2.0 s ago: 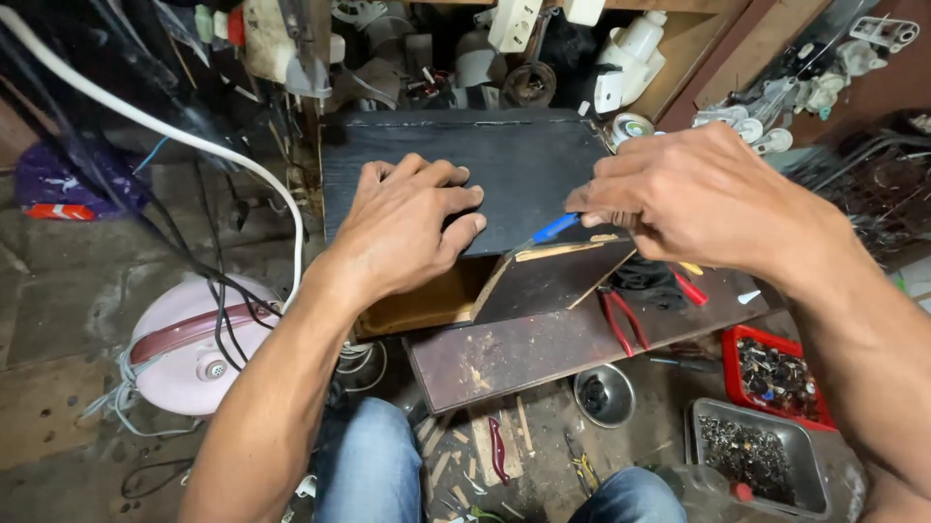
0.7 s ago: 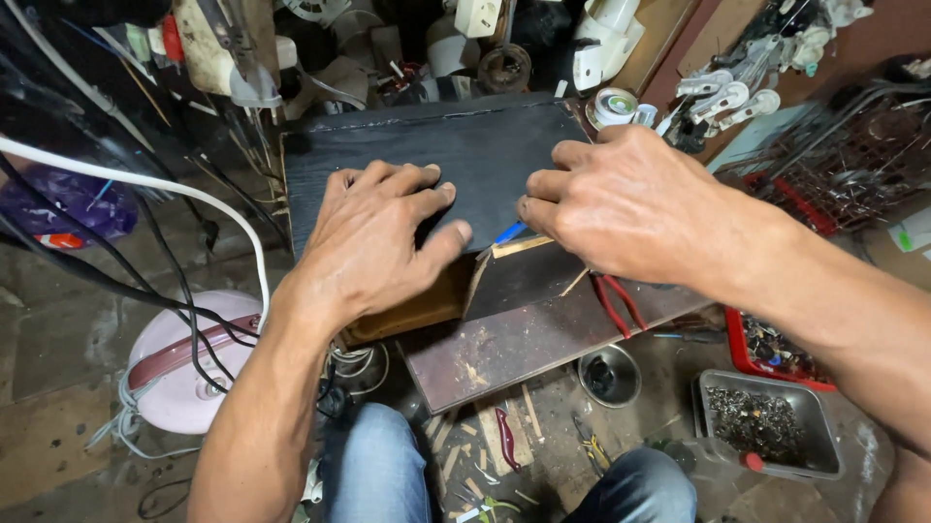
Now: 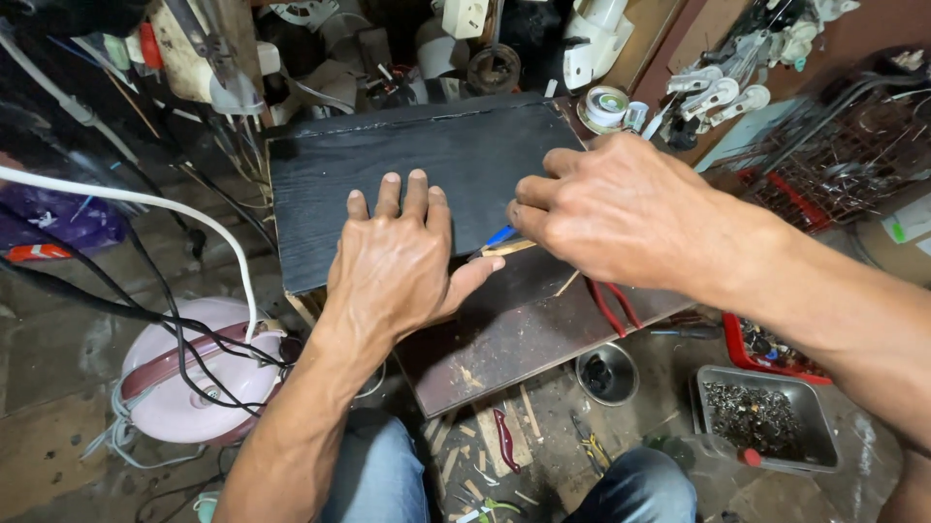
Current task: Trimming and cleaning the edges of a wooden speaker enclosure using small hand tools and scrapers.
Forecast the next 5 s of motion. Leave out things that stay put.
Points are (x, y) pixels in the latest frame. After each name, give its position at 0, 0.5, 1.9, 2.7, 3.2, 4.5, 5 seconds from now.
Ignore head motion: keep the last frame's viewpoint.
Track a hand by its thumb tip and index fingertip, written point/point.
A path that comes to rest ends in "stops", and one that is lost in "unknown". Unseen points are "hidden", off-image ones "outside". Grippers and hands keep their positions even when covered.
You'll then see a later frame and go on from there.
blue utility knife: (505, 234) (520, 228) (529, 234) (552, 234) (577, 227) (533, 233) (553, 234)
black wooden speaker enclosure: (429, 206) (433, 206) (439, 204) (442, 203) (450, 200) (440, 204) (443, 203)
right hand: (548, 228)/(542, 210) (566, 216)/(549, 199) (581, 226)/(547, 210) (599, 234)/(575, 209) (638, 216)/(600, 205) (580, 218)/(552, 215) (599, 227)/(577, 214)

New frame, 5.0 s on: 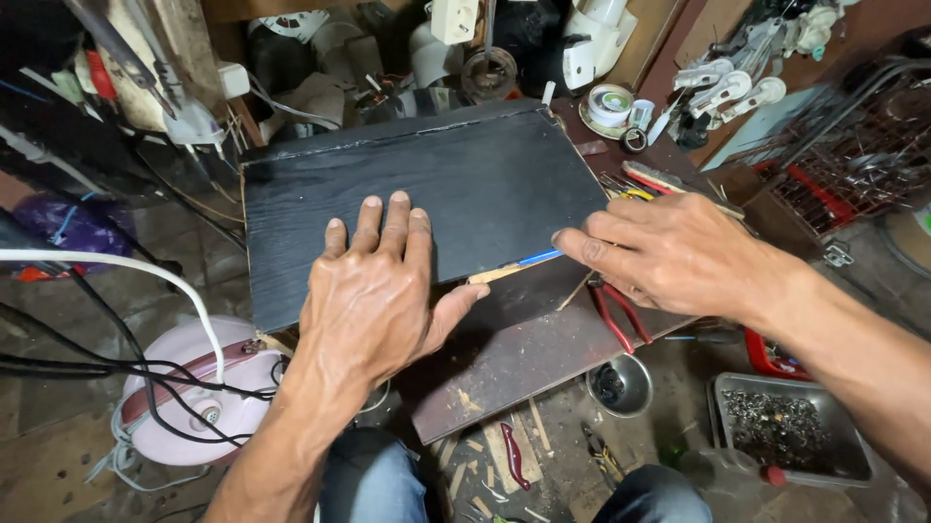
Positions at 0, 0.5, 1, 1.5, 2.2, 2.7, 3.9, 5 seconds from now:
blue utility knife: (543, 257) (604, 242) (517, 260) (548, 256) (621, 246) (528, 258) (594, 246) (511, 266)
right hand: (593, 249)/(568, 236) (684, 233)/(627, 225) (576, 248)/(538, 242) (608, 248)/(574, 235) (688, 252)/(655, 245) (590, 247)/(548, 237) (661, 236)/(628, 238) (564, 264)/(530, 243)

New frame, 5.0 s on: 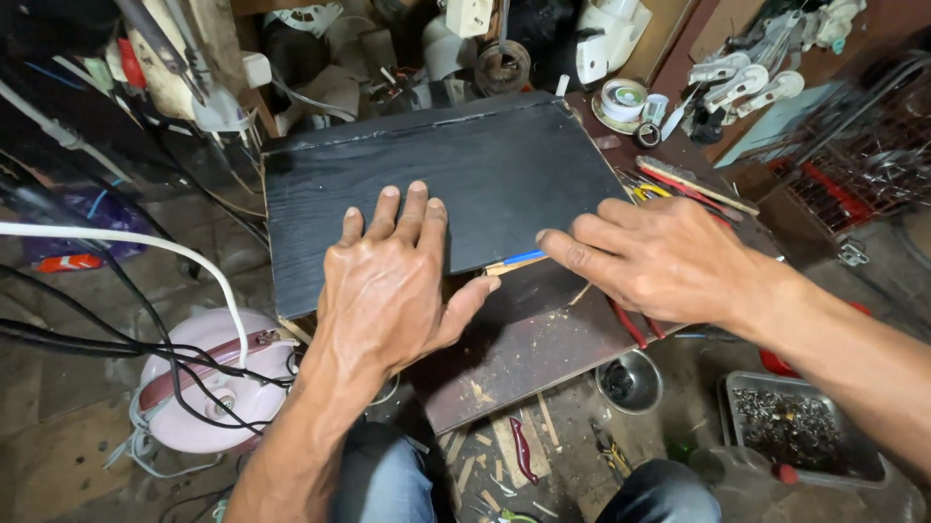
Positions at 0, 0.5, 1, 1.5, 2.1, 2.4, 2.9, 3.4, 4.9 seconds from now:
blue utility knife: (527, 256) (550, 250) (544, 255) (532, 258) (558, 250) (568, 249) (591, 242) (614, 248) (573, 255)
right hand: (579, 254)/(546, 233) (629, 229)/(577, 231) (594, 240)/(567, 239) (580, 257)/(553, 237) (627, 235)/(580, 228) (636, 235)/(592, 231) (671, 225)/(612, 221) (685, 244)/(639, 236) (634, 243)/(598, 237)

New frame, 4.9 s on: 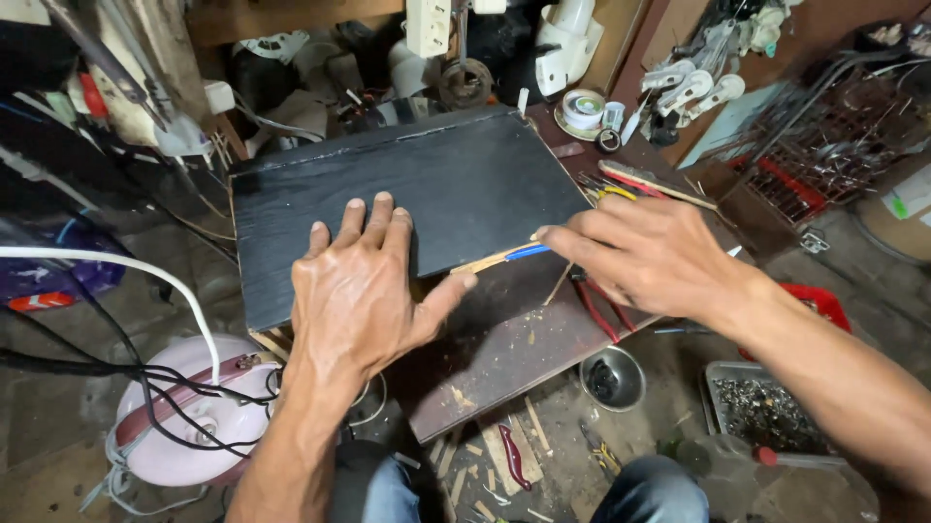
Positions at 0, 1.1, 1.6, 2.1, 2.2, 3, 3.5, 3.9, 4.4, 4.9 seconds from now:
blue utility knife: (529, 251) (501, 257) (527, 251) (552, 241) (552, 243) (561, 310) (516, 267) (501, 267) (491, 256) (542, 269)
right hand: (583, 236)/(551, 233) (551, 246)/(518, 234) (603, 240)/(546, 232) (632, 230)/(574, 220) (640, 230)/(577, 224) (530, 287)/(546, 265) (558, 268)/(506, 244) (541, 270)/(501, 244) (531, 266)/(499, 240) (548, 290)/(541, 247)

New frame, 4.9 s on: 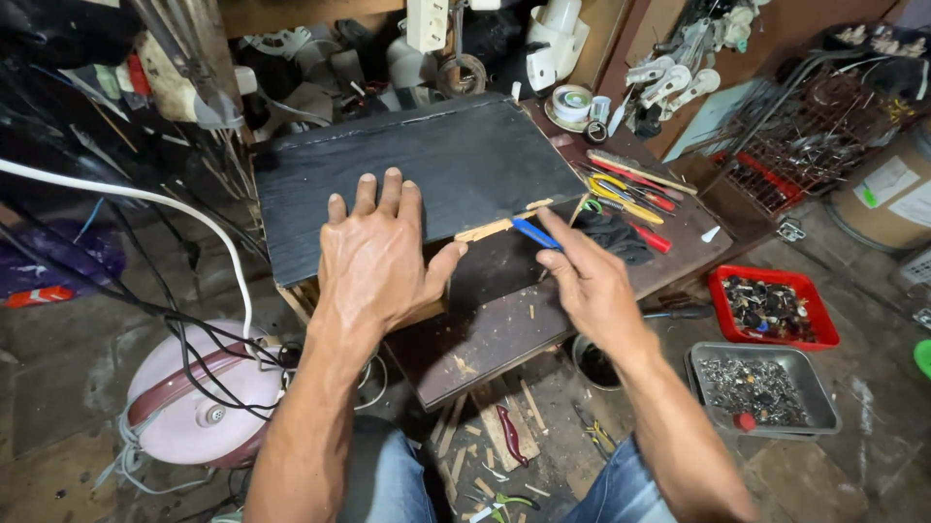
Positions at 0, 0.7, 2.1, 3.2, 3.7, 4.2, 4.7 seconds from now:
blue utility knife: (537, 234) (503, 233) (512, 220) (559, 215) (528, 217) (551, 213) (564, 207)
right hand: (542, 253)/(536, 214) (533, 238)/(524, 235) (567, 202)/(537, 213) (591, 212)/(581, 214) (588, 204)/(551, 206) (599, 205)/(574, 209) (610, 198)/(586, 202)

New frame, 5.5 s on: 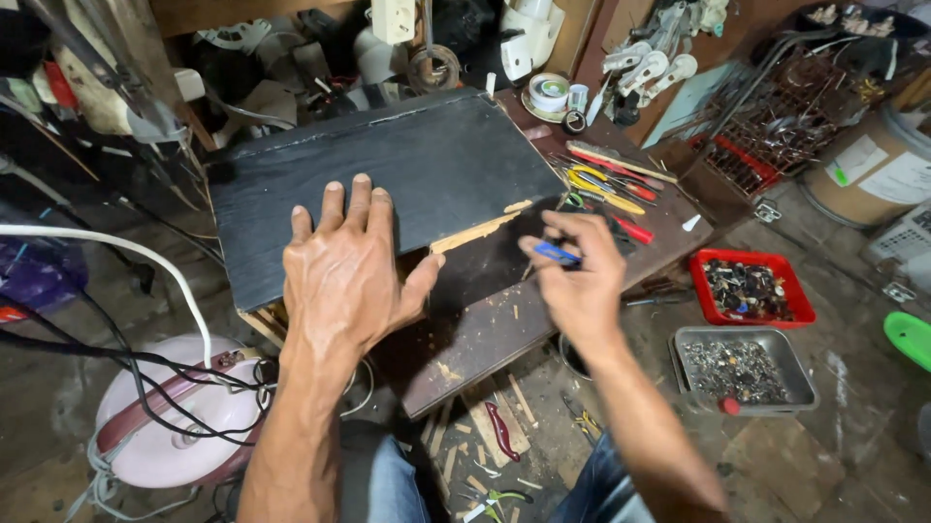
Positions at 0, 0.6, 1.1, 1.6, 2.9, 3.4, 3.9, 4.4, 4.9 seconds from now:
blue utility knife: (556, 254) (503, 244) (469, 254) (566, 229) (535, 225) (475, 211) (476, 213) (461, 227) (460, 229)
left hand: (436, 253)/(376, 193) (438, 245)/(376, 195) (414, 265)/(375, 196) (251, 295)/(254, 274) (308, 401)/(328, 401) (453, 254)/(450, 254) (452, 255)/(443, 258) (451, 255)/(447, 253) (450, 257)/(453, 253)
right hand: (526, 241)/(544, 218) (499, 228)/(485, 216) (453, 237)/(454, 222) (543, 223)/(543, 230) (550, 238)/(539, 220) (506, 202)/(493, 190) (527, 174)/(512, 196) (521, 188)/(498, 202) (511, 199)/(500, 205)

